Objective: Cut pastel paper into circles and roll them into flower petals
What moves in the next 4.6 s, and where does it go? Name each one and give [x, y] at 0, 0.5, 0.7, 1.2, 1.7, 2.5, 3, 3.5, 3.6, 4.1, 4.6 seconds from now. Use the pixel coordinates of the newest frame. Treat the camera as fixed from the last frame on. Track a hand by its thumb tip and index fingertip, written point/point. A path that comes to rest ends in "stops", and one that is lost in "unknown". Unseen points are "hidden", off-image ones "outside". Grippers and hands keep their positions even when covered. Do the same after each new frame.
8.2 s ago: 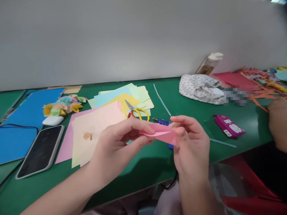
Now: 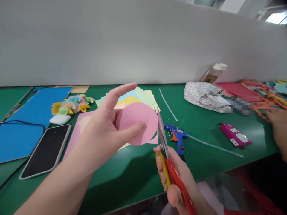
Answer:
pink paper circle: [137, 124] [136, 122] [136, 122] [135, 115] [134, 111] [152, 122] [156, 126] [154, 131] [154, 132] [151, 130] [150, 130]
scissors with red and yellow handles: hidden [167, 162] [167, 162] [163, 151] [149, 137] [153, 139] stops
left hand: [146, 125]/[136, 86] [145, 122]/[134, 86] [143, 121]/[132, 85] [141, 115]/[134, 96] [132, 104]/[133, 94] [148, 115]/[160, 115] [156, 128]/[154, 106] [155, 132]/[157, 105] [154, 132]/[156, 105] [154, 129]/[145, 99] [155, 128]/[146, 99]

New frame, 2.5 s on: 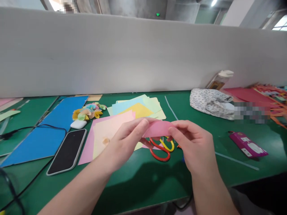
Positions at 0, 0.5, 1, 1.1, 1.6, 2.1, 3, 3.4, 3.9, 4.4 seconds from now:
pink paper circle: [158, 129] [161, 133] [160, 137] [160, 137] [157, 136] [156, 136] [155, 131] [161, 124] [158, 126] [160, 124]
left hand: [155, 123]/[165, 123] [161, 134]/[160, 115] [161, 138]/[162, 115] [160, 138]/[161, 114] [160, 135]/[152, 109] [161, 134]/[153, 109] [161, 134]/[153, 105] [154, 125]/[147, 103] [155, 127]/[149, 106] [155, 127]/[149, 105]
right hand: [166, 127]/[167, 130] [168, 131]/[172, 124] [165, 132]/[162, 133] [164, 132]/[162, 135] [164, 130]/[162, 134] [161, 131]/[161, 135] [160, 132]/[159, 134] [165, 126]/[164, 128] [163, 128]/[162, 129] [166, 126]/[165, 126]

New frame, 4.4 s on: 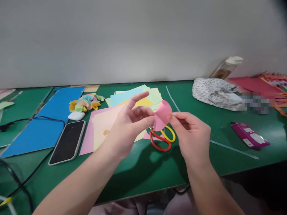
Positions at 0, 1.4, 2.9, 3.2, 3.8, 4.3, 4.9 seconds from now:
pink paper circle: [162, 115] [161, 116] [158, 117] [162, 119] [162, 119] [162, 120] [164, 122]
left hand: [156, 117]/[149, 93] [152, 115]/[146, 92] [156, 115]/[145, 95] [160, 119]/[150, 97] [160, 120]/[149, 97] [159, 120]/[150, 98] [163, 124]/[154, 102]
right hand: [169, 116]/[168, 117] [166, 117]/[166, 117] [179, 113]/[177, 113] [164, 121]/[164, 120] [168, 118]/[168, 116] [173, 115]/[172, 113] [168, 120]/[169, 118]

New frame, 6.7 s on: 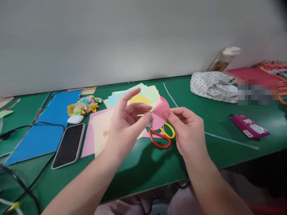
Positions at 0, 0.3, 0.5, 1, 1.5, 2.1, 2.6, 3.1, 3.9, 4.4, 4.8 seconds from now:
pink paper circle: [160, 112] [153, 112] [151, 112] [161, 111] [164, 118] [169, 124] [170, 123] [172, 122] [169, 126] [171, 127] [168, 130]
left hand: [152, 113]/[142, 91] [151, 112]/[148, 102] [150, 111]/[147, 102] [156, 119]/[159, 107] [156, 124]/[165, 115] [158, 127]/[168, 118] [154, 126]/[160, 120] [152, 126]/[160, 121] [154, 130]/[164, 118] [155, 133]/[166, 120] [158, 132]/[168, 122]
right hand: [165, 112]/[166, 114] [161, 117]/[160, 107] [159, 121]/[150, 116] [163, 117]/[160, 118] [169, 118]/[172, 115] [171, 121]/[170, 123] [172, 121]/[171, 122] [173, 121]/[173, 122] [172, 125]/[171, 127] [165, 139]/[171, 113] [167, 133]/[170, 129]

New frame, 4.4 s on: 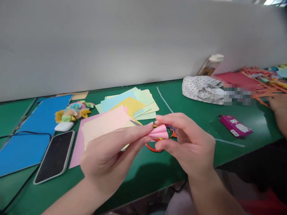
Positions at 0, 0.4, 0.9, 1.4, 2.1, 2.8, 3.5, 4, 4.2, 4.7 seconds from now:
pink paper circle: [159, 133] [156, 135] [158, 135] [162, 139] [155, 135] [152, 132] [152, 134] stops
left hand: [144, 139]/[153, 126] [147, 138]/[155, 128] [148, 139]/[155, 132] [145, 142]/[153, 143] [148, 135]/[155, 136] [150, 131]/[153, 133] [149, 133]/[152, 136] [144, 132]/[148, 129] [140, 132]/[147, 132] [148, 135]/[153, 135]
right hand: [153, 145]/[157, 120] [155, 138]/[156, 135] [154, 137]/[157, 135] [157, 139]/[158, 138] [153, 134]/[156, 133] [149, 130]/[155, 129] [153, 132]/[156, 134] [156, 130]/[161, 130] [158, 130]/[161, 131] [156, 133]/[158, 137]

